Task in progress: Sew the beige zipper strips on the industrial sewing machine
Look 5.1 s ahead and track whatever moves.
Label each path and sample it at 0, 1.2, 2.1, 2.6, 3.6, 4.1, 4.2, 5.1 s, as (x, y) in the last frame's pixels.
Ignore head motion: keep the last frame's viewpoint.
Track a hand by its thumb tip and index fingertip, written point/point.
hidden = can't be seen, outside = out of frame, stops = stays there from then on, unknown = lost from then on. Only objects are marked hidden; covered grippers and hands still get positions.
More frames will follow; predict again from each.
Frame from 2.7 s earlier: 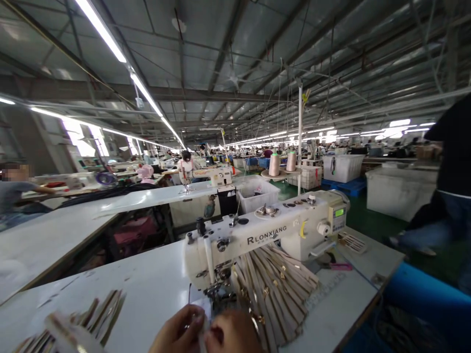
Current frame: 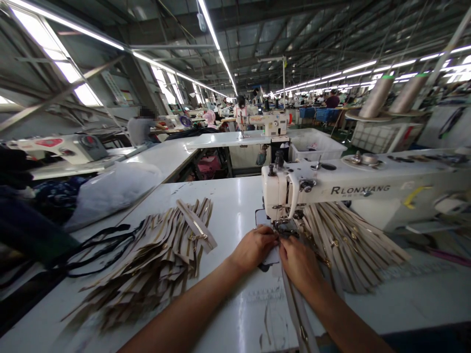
beige zipper strip: (292, 299) (294, 305) (291, 292) (284, 268) (273, 267) (203, 207) (181, 203) (190, 234)
left hand: (279, 242)/(284, 241) (279, 244)/(286, 241) (276, 246)/(280, 245) (275, 244)/(280, 243) (267, 249)/(272, 248) (197, 203)/(209, 200) (176, 200)/(187, 197) (192, 237)/(197, 245)
right hand: (284, 244)/(279, 245) (292, 266)/(284, 258) (286, 250)/(280, 250) (281, 245)/(278, 242) (277, 255)/(270, 251) stops

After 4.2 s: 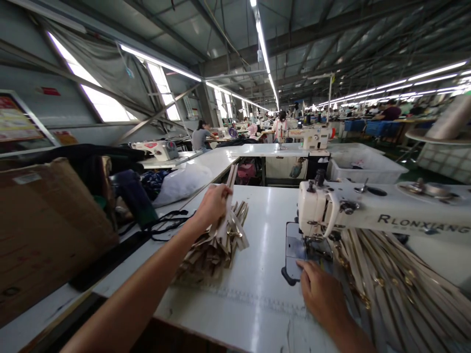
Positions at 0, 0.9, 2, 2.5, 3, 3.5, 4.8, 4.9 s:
beige zipper strip: (227, 201) (230, 229) hidden hidden hidden hidden hidden hidden
beige zipper strip: hidden hidden (406, 271) (350, 262) (291, 253) (289, 245) (293, 257) (294, 257)
left hand: (225, 198)/(233, 197) (231, 231)/(234, 239) (315, 273)/(313, 280) (327, 309)/(328, 313) (301, 250)/(303, 265) (301, 245)/(296, 255) (276, 228)/(277, 224) (283, 237)/(286, 236)
right hand: (306, 272)/(296, 263) (307, 271)/(296, 263) (415, 287)/(411, 279) unknown

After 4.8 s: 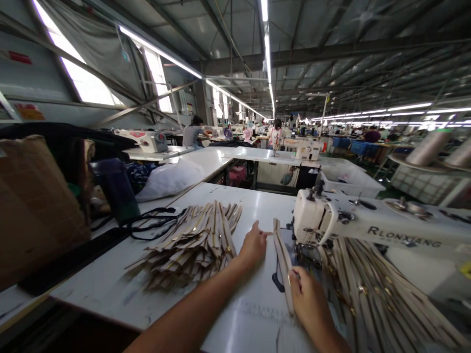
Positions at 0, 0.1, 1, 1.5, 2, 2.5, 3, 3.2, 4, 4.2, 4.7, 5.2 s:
beige zipper strip: (284, 265) (285, 264) (288, 269) (290, 262) (295, 257) (295, 258) (295, 257) (295, 257) (297, 264) (297, 263) (296, 259) (296, 256)
left hand: (268, 234)/(269, 230) (275, 244)/(278, 242) (287, 261)/(291, 262) (288, 253)/(294, 253) (297, 250)/(295, 256) (297, 247)/(297, 254) (298, 262)/(299, 254) (296, 262)/(297, 252) (296, 274)/(304, 275) (297, 273)/(302, 277) (295, 270)/(298, 273) (294, 261)/(293, 262)
right hand: (292, 273)/(287, 274) (294, 274)/(289, 276) (302, 287)/(293, 279) (305, 278)/(295, 270) (306, 275)/(299, 269) (305, 276)/(298, 268) (306, 276)/(298, 268) (306, 277)/(297, 271) (307, 288)/(306, 296) (307, 287)/(306, 296) (305, 279)/(299, 277) (303, 277)/(297, 263)

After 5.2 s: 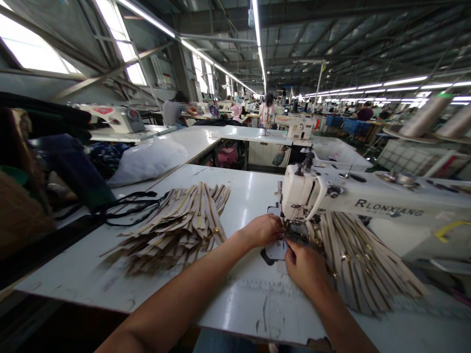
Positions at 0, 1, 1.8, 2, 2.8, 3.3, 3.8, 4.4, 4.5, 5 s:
beige zipper strip: (284, 231) (280, 216) (256, 237) (281, 245) (290, 274) (295, 299) stops
left hand: (282, 236)/(281, 237) (276, 231)/(279, 229) (262, 276)/(257, 281) (283, 245)/(287, 248) (282, 243)/(287, 241) (284, 247)/(291, 243) (286, 243)/(290, 244) (286, 240)/(289, 243) (287, 239)/(288, 243) (287, 244)/(289, 243)
right hand: (290, 250)/(284, 238) (291, 253)/(281, 242) (291, 253)/(279, 243) (290, 253)/(279, 243) (293, 248)/(285, 250) (294, 247)/(287, 247) (293, 248)/(287, 243) (292, 248)/(286, 242) (292, 248)/(286, 242) (292, 245)/(286, 246)

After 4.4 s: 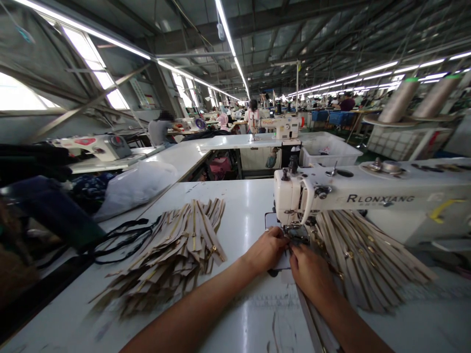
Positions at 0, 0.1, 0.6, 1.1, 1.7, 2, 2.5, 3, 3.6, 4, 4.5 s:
beige zipper strip: (305, 306) (305, 307) (305, 310) (305, 312) (306, 314) (306, 313) (301, 299) (293, 276) (292, 275) (288, 271) (279, 255)
left hand: (288, 246)/(292, 248) (288, 245)/(291, 248) (289, 250)/(292, 249) (290, 249)/(297, 245) (289, 249)/(296, 249) (288, 250)/(295, 250) (285, 251)/(290, 251) (284, 248)/(289, 249) (283, 248)/(289, 249) (283, 250)/(289, 252) (278, 256)/(281, 256)
right hand: (296, 253)/(288, 247) (295, 253)/(289, 247) (294, 251)/(289, 251) (296, 254)/(289, 251) (304, 276)/(294, 268) (302, 276)/(292, 270) (298, 258)/(289, 260) (293, 249)/(287, 246) (292, 249)/(287, 243) (292, 250)/(285, 246) (287, 255)/(276, 249)

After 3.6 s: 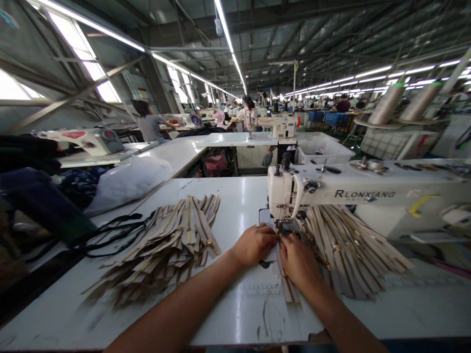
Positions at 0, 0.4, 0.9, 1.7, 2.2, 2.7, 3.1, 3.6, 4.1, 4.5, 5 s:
beige zipper strip: (283, 267) (279, 263) (271, 249) (186, 209) (185, 220) hidden hidden hidden hidden hidden hidden
pile of beige zipper strips: (163, 247) (163, 247) (163, 247) (163, 247) (163, 247) (163, 247) (166, 248) (169, 248) (170, 248) (172, 251) (128, 276)
left hand: (275, 242)/(281, 243) (275, 243)/(280, 246) (270, 249)/(273, 249) (181, 202)/(189, 203) (183, 220)/(184, 221) (192, 196)/(186, 191) (192, 198)/(189, 201) (197, 198)/(194, 201) (202, 201)/(200, 199) (200, 200)/(194, 190) (200, 293)/(208, 306)
right hand: (284, 242)/(279, 237) (284, 244)/(277, 240) (278, 249)/(268, 243) stops

